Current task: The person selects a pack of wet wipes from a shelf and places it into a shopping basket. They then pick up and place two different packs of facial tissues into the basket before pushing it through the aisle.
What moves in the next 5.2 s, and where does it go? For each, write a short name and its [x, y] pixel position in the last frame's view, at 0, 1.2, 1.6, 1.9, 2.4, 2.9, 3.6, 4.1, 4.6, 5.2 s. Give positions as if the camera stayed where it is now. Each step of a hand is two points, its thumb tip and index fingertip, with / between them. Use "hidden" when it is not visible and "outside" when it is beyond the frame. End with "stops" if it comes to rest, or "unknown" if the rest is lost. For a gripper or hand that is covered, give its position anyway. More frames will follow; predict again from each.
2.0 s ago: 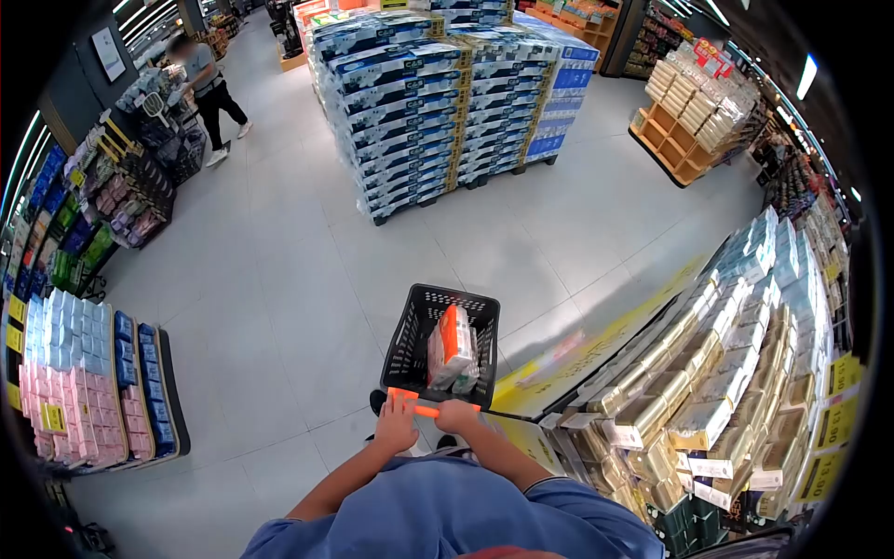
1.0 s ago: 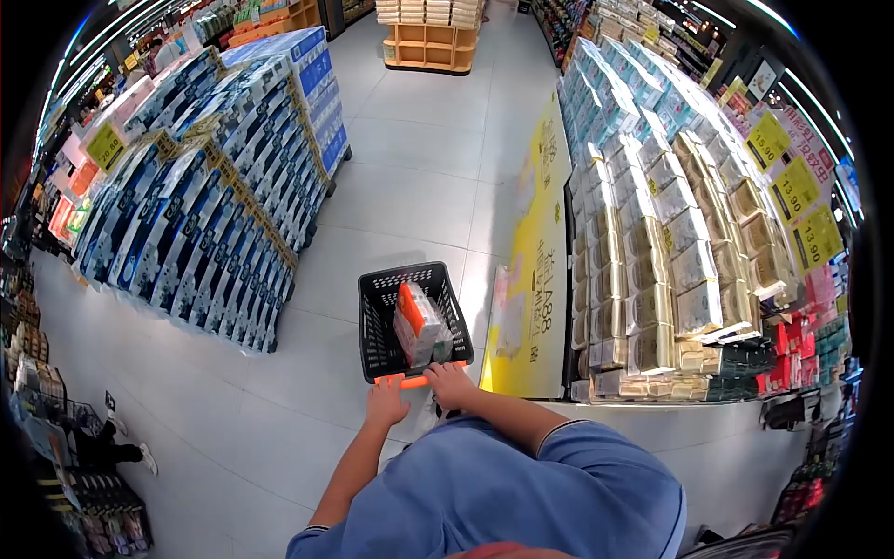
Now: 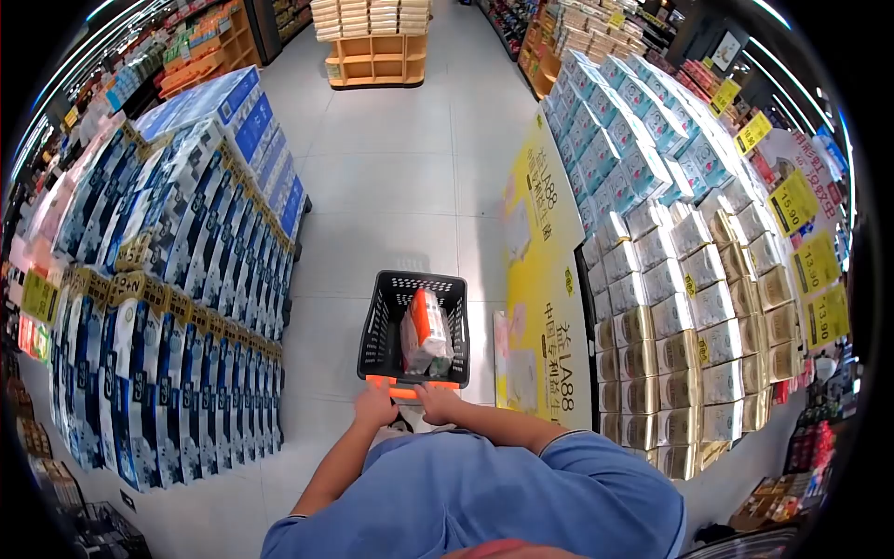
black shopping basket with orange handle: [415, 330] [455, 216] [472, 188] [481, 162] [491, 173] [492, 181] [493, 170] [496, 170] [492, 179] [496, 181]
left hand: [394, 408]/[384, 380] [424, 266]/[417, 243] [435, 228]/[433, 205] [442, 203]/[443, 185] [451, 185]/[449, 171] [454, 183]/[445, 176] [465, 181]/[463, 182] stops
right hand: [428, 415]/[417, 387] [455, 266]/[444, 250] [461, 230]/[458, 216] [497, 179]/[503, 177] [626, 167]/[628, 170] [617, 148]/[626, 144] [644, 168]/[660, 159] [602, 173]/[602, 177] [613, 178]/[609, 188] [626, 190]/[620, 199]

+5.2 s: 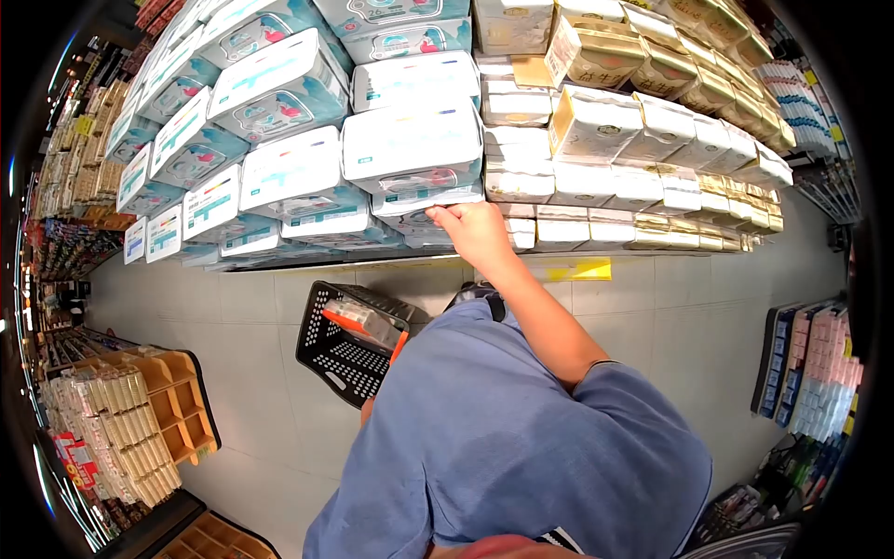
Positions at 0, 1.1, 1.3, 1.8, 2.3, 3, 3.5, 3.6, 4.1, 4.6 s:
black shopping basket with orange handle: [353, 340] [344, 352] [344, 353] [337, 355] [291, 401] [293, 383] [337, 348] [347, 345] [354, 346] [304, 365]
white and teal wet wipes pack: [281, 88] [263, 101] [268, 94] [282, 87] [341, 368] [339, 379] [354, 357] [361, 355] [369, 353] [363, 366]
left hand: [386, 394]/[379, 394] [394, 388]/[386, 391] [389, 392]/[385, 390] [384, 374]/[367, 370] [340, 390]/[310, 372] [348, 385]/[341, 395] [365, 350]/[361, 367] [371, 349]/[368, 366] [385, 350]/[379, 362] [368, 357]/[374, 361]
right hand: [432, 214]/[442, 222] [271, 92]/[298, 25] [279, 122]/[300, 48] [304, 106]/[335, 28] [365, 364]/[329, 341] [361, 391]/[353, 378] [390, 398]/[385, 389] [394, 395]/[388, 389] [392, 391]/[388, 390] [381, 390]/[380, 378]

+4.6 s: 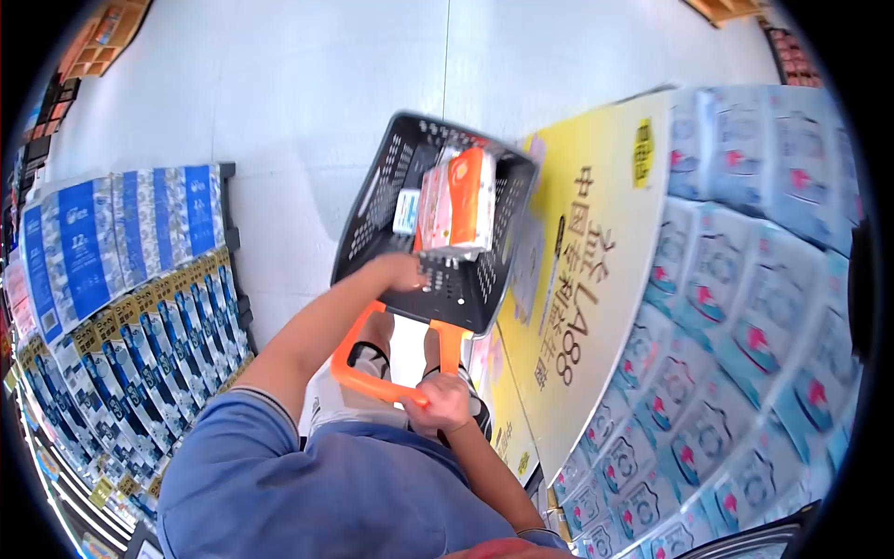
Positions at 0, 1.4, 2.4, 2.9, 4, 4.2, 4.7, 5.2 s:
black shopping basket with orange handle: [436, 221] [283, 146] [176, 75] [155, 70] [108, 81] [98, 79] [89, 87] [78, 107]
left hand: [426, 283]/[415, 277] [415, 247]/[423, 198] [245, 135]/[246, 101] [221, 103]/[203, 95] [138, 89]/[136, 78] [127, 90]/[126, 81] [120, 79]/[114, 87] [100, 97]/[100, 96]
right hand: [405, 397]/[423, 396] [435, 169]/[461, 153] [244, 102]/[268, 96] [215, 81]/[231, 72] [143, 72]/[165, 50] [125, 75]/[147, 58] [117, 75]/[130, 67] [103, 87]/[114, 79]

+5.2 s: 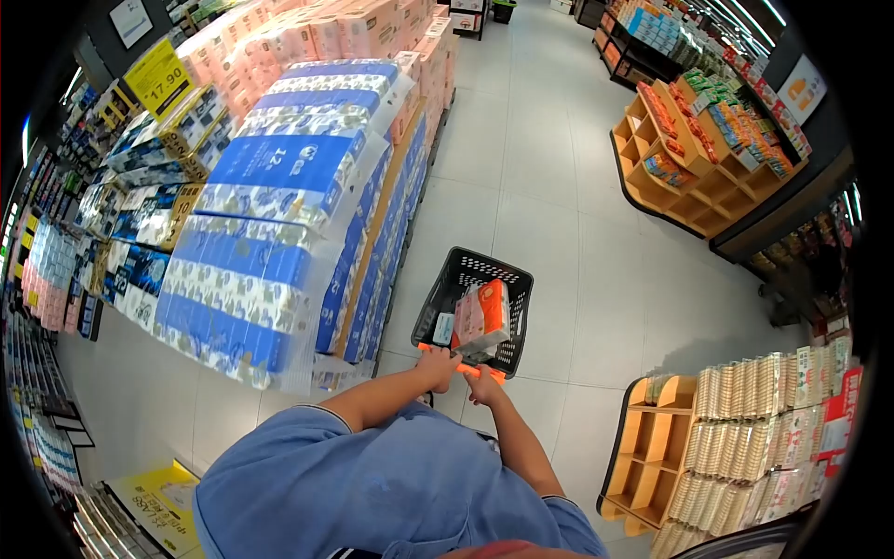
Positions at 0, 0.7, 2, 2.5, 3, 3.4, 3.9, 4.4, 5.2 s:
black shopping basket with orange handle: [474, 312] [508, 242] [506, 141] [507, 124] [516, 120] [509, 113] [492, 92] [485, 87] [481, 86]
left hand: [441, 383]/[458, 357] [473, 299]/[484, 280] [501, 181]/[501, 164] [504, 155]/[502, 142] [512, 154]/[504, 141] [512, 141]/[504, 131] [500, 117]/[500, 109] [495, 106]/[496, 101] [489, 102]/[488, 104]
right hand: [462, 374]/[477, 367] [490, 292]/[498, 291] [512, 183]/[521, 177] [515, 160]/[522, 154] [530, 149]/[524, 149] [527, 144]/[523, 140] [516, 120]/[519, 117] [507, 107]/[513, 110] [507, 105]/[508, 107]

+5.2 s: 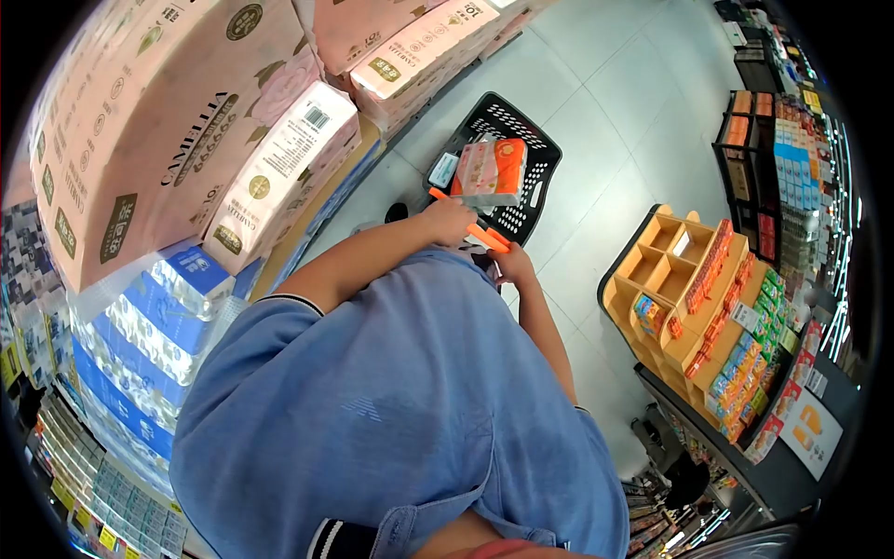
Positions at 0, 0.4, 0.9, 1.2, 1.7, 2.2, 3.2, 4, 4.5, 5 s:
black shopping basket with orange handle: [493, 169] [499, 181] [500, 190] [496, 194] [506, 173] [529, 156] [576, 115] [579, 91] [584, 71] [587, 77]
left hand: [464, 233]/[466, 225] [467, 250]/[468, 239] [470, 256]/[473, 241] [466, 274]/[466, 265] [477, 227]/[483, 209] [501, 203]/[501, 197] [531, 144]/[534, 138] [542, 124]/[551, 110] [562, 104]/[568, 94] [555, 106]/[543, 86]
right hand: [490, 252]/[499, 239] [488, 265]/[499, 257] [493, 274]/[504, 274] [490, 294]/[499, 277] [508, 246]/[523, 244] [532, 223]/[545, 226] [560, 173]/[570, 173] [573, 145]/[579, 153] [584, 128]/[590, 136] [590, 127]/[590, 129]

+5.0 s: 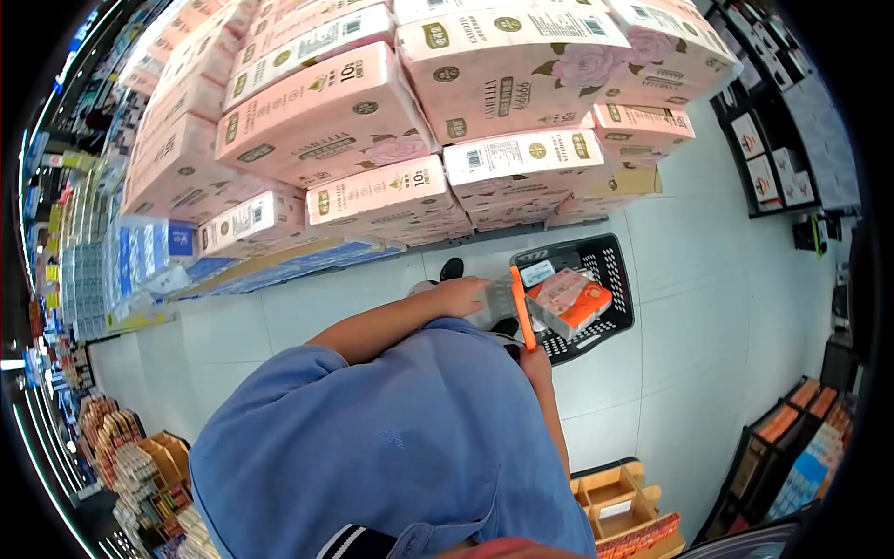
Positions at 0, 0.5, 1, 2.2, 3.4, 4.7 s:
black shopping basket with orange handle: [573, 296] [571, 299] [566, 300] hidden [628, 363] [609, 310]
pink Camellia facial tissue pack: [328, 123] [328, 123] [331, 119] [491, 268] [533, 276] [561, 273]
left hand: [480, 306]/[490, 281] [313, 182]/[299, 165] [308, 123]/[294, 72] [431, 312]/[473, 221] [490, 323]/[503, 232] [587, 290]/[585, 258]
right hand: [522, 348]/[532, 350] [527, 347]/[528, 349] [528, 342]/[527, 348] [528, 388]/[614, 332] [619, 363]/[617, 341] [528, 338]/[537, 333]

